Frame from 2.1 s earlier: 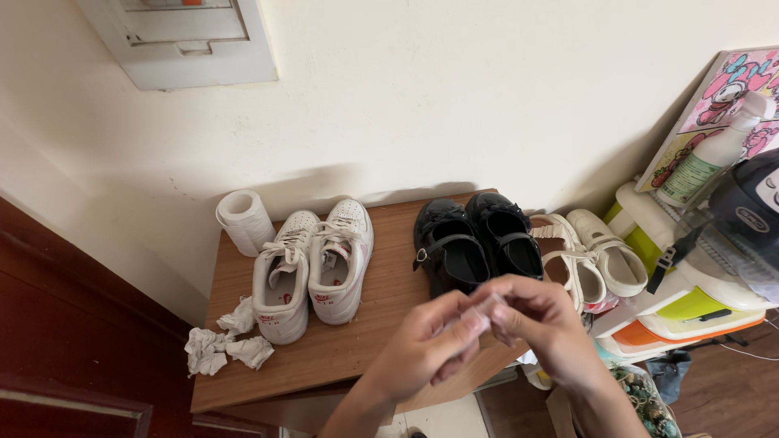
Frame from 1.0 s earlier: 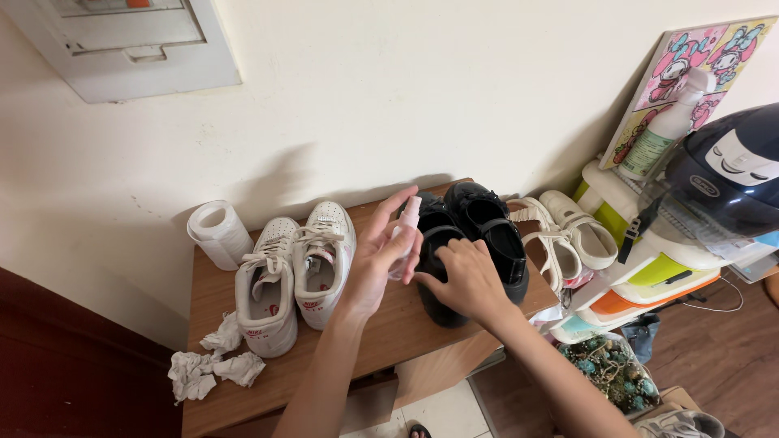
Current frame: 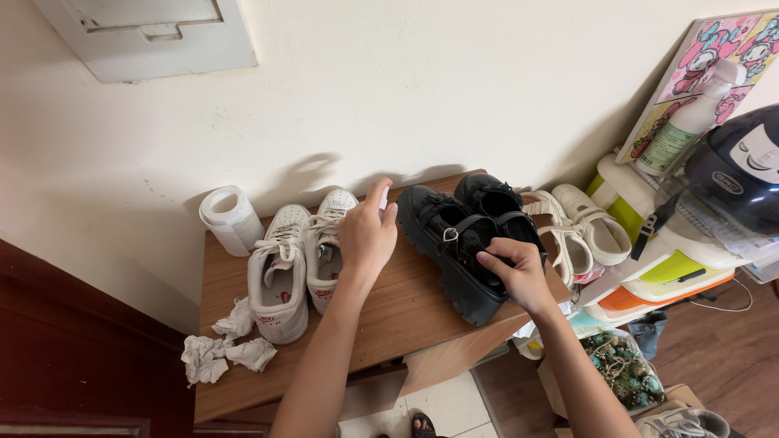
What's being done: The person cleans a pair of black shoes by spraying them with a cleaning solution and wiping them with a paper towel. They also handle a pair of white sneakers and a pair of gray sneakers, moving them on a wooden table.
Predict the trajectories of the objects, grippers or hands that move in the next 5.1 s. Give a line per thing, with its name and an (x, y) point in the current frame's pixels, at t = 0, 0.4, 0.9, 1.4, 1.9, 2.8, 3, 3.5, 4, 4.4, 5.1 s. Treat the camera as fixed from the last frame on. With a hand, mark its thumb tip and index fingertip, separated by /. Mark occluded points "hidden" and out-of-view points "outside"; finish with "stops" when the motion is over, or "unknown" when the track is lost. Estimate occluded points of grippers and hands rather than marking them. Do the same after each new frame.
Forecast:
small clear spray bottle with pink nozzle: (382, 202) (395, 183) (416, 175) (419, 163) (435, 173) (489, 256) (486, 262) (422, 154) (428, 225) (475, 267) (396, 224)
black platform shoe with buckle strap: (454, 252) (451, 259) (448, 257) (440, 263) (427, 265) (418, 236) (416, 235) (435, 257) (453, 230) (448, 218) (457, 262)
left hand: (394, 206)/(387, 185) (404, 187)/(400, 164) (424, 177)/(426, 171) (431, 163)/(434, 155) (445, 181)/(449, 171) (498, 265)/(505, 261) (492, 270)/(493, 270) (427, 167)/(437, 147) (443, 222)/(445, 203) (483, 274)/(491, 256) (408, 220)/(414, 212)
right hand: (480, 258)/(490, 265) (460, 286)/(475, 292) (429, 303)/(444, 316) (426, 327)/(431, 326) (408, 330)/(411, 319) (395, 312)/(399, 304) (394, 313)/(396, 305) (430, 233)/(440, 238) (456, 184)/(456, 199) (457, 181)/(458, 196) (484, 259)/(483, 271)

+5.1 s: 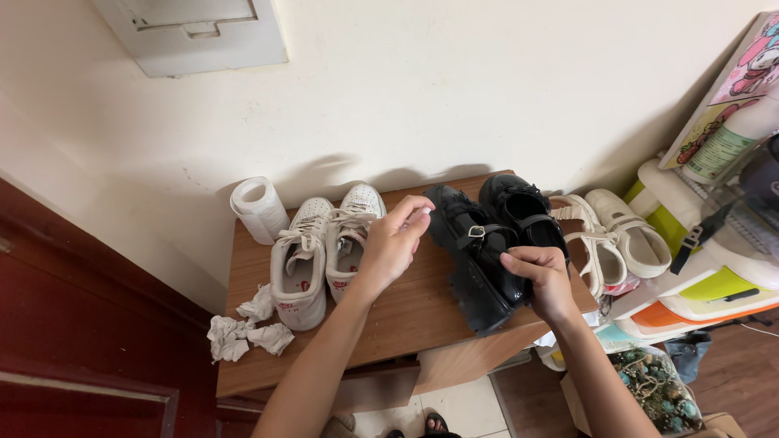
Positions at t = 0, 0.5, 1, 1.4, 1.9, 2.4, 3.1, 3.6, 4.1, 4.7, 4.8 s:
small clear spray bottle with pink nozzle: (417, 215) (418, 166) (430, 157) (475, 222) (471, 224) (445, 159) (437, 178) stops
small clear bottle cap: hidden hidden hidden (528, 193) (491, 199) (453, 135) hidden hidden (438, 163) stops
black platform shoe with buckle strap: (477, 258) (455, 263) (444, 252) (447, 277) stops
white paper roll: (259, 211) (259, 211) (259, 211) (259, 211) (259, 211) (259, 211) (404, 153) (579, 145) (613, 257) (631, 204) (626, 201)
folded white paper towel: hidden hidden hidden hidden hidden hidden hidden (518, 212) (570, 190) (579, 174) (572, 172)
left hand: (430, 213)/(436, 205) (430, 165)/(433, 159) (442, 155)/(445, 148) (478, 203)/(481, 170) (452, 187)/(441, 150) (309, 172)/(290, 159) (377, 152)/(376, 139) (531, 180)/(522, 119) (559, 136)/(600, 160) (621, 256)/(613, 192) (621, 290)/(612, 162)
right hand: (507, 257)/(504, 268) (464, 280)/(478, 287) (434, 277)/(453, 283) (540, 191)/(526, 179) (491, 193)/(486, 182) (451, 129)/(451, 123) (454, 119)/(454, 128) (612, 132)/(588, 118) (582, 270)/(642, 162) (673, 201)/(611, 174) (704, 216)/(639, 164)

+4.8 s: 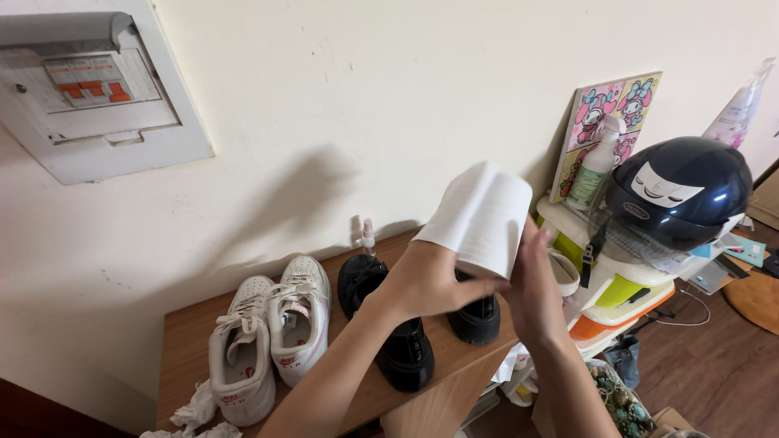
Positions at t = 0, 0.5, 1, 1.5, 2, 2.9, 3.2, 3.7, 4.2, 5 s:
black platform shoe with buckle strap: (393, 335) (393, 335) (393, 335) (393, 335) (393, 335) (393, 335) (393, 335) (379, 312) (397, 321) (394, 300)
white paper roll: (497, 227) (470, 246) (407, 212) (334, 238) (225, 276) (198, 306) stops
folded white paper towel: (458, 213) (462, 297) (359, 249) (251, 215) (154, 249) (347, 230) (394, 215) (340, 224) (342, 240) (349, 229)
left hand: (509, 294)/(484, 202) (437, 253)/(468, 262) (297, 234)/(333, 234) (199, 228)/(231, 191) (90, 274)/(127, 227) (313, 214)/(350, 213) (332, 214)/(329, 203) (330, 231)/(331, 249) (334, 244)/(334, 252) (343, 249)/(358, 219)
right hand: (546, 229)/(507, 201) (502, 257)/(474, 237) (439, 193)/(421, 205) (342, 240)/(331, 216) (233, 269)/(202, 230) (352, 240)/(340, 229) (403, 208)/(395, 213) (374, 314)/(400, 323) (407, 316)/(374, 304) (382, 289)/(370, 263)

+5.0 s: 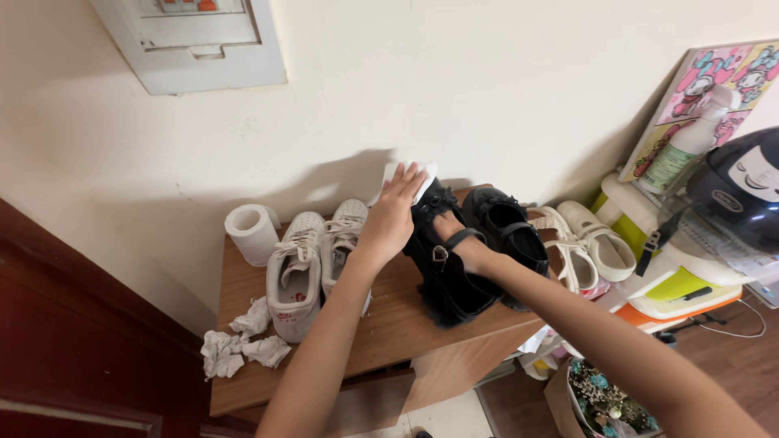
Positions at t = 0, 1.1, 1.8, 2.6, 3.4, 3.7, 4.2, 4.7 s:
black platform shoe with buckle strap: (446, 259) (457, 252) (439, 248) (437, 256) (431, 262) (430, 236) (441, 207) (446, 200)
folded white paper towel: (411, 179) (429, 172) (440, 168) (405, 162) (402, 161) (400, 152) (431, 197) (396, 175)
left hand: (402, 200)/(423, 170) (420, 196)/(448, 163) (441, 162)/(460, 159) (395, 157)/(415, 150) (392, 161)/(410, 156) (391, 151)/(410, 143) (434, 209)/(450, 194) (389, 193)/(410, 174)
right hand: (432, 246)/(424, 218) (438, 231)/(434, 216) (424, 246)/(429, 239) (423, 240)/(419, 237) (477, 215)/(445, 226) (476, 205)/(432, 197) (496, 197)/(451, 177) (495, 189)/(466, 185)

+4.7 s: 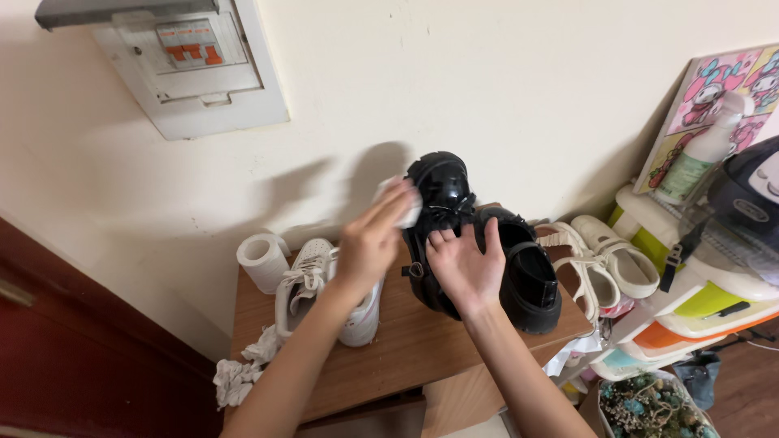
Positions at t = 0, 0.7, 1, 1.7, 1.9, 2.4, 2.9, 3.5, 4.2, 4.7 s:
black platform shoe with buckle strap: (439, 227) (427, 236) (423, 243) (441, 245) (439, 245) (430, 241) (436, 239) (436, 244) (432, 248) (448, 251)
folded white paper towel: (398, 202) (437, 191) (436, 187) (418, 202) (423, 221) (371, 204) (397, 194) (422, 188) (414, 173) (427, 209)
left hand: (392, 219)/(411, 200) (438, 208)/(453, 197) (426, 181)/(453, 181) (416, 210)/(436, 201) (414, 232)/(432, 230) (353, 201)/(375, 196) (392, 199)/(401, 184) (416, 187)/(418, 182) (414, 172)/(423, 162) (430, 220)/(446, 213)
right hand: (495, 212)/(465, 210) (474, 225)/(448, 215) (450, 233)/(422, 215) (447, 233)/(419, 218) (450, 233)/(422, 233) (458, 229)/(427, 211) (463, 231)/(430, 212) (457, 236)/(429, 226) (457, 238)/(430, 234) (449, 249)/(419, 233)

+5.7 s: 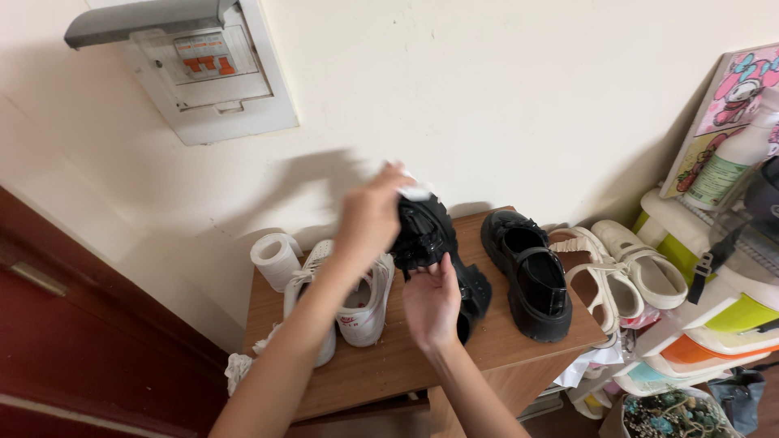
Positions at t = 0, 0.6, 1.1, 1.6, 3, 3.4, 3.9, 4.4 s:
black platform shoe with buckle strap: (438, 253) (424, 248) (447, 265) (450, 271) (450, 297) (474, 331) (470, 328) (476, 326)
folded white paper towel: (413, 189) (447, 235) (421, 202) (434, 216) (457, 293) (459, 288) (483, 324) (438, 230)
left hand: (393, 196)/(414, 185) (471, 281)/(465, 285) (397, 206)/(417, 199) (441, 242)/(442, 239) (456, 285)/(466, 285) (449, 274)/(460, 282) (463, 308)/(484, 319) (427, 237)/(439, 235)
right hand: (448, 255)/(425, 250) (442, 276)/(421, 267) (437, 268)/(420, 248) (434, 275)/(416, 269) (477, 265)/(468, 265) (500, 305)/(490, 302) (504, 315)/(493, 313) (518, 307)/(506, 308)

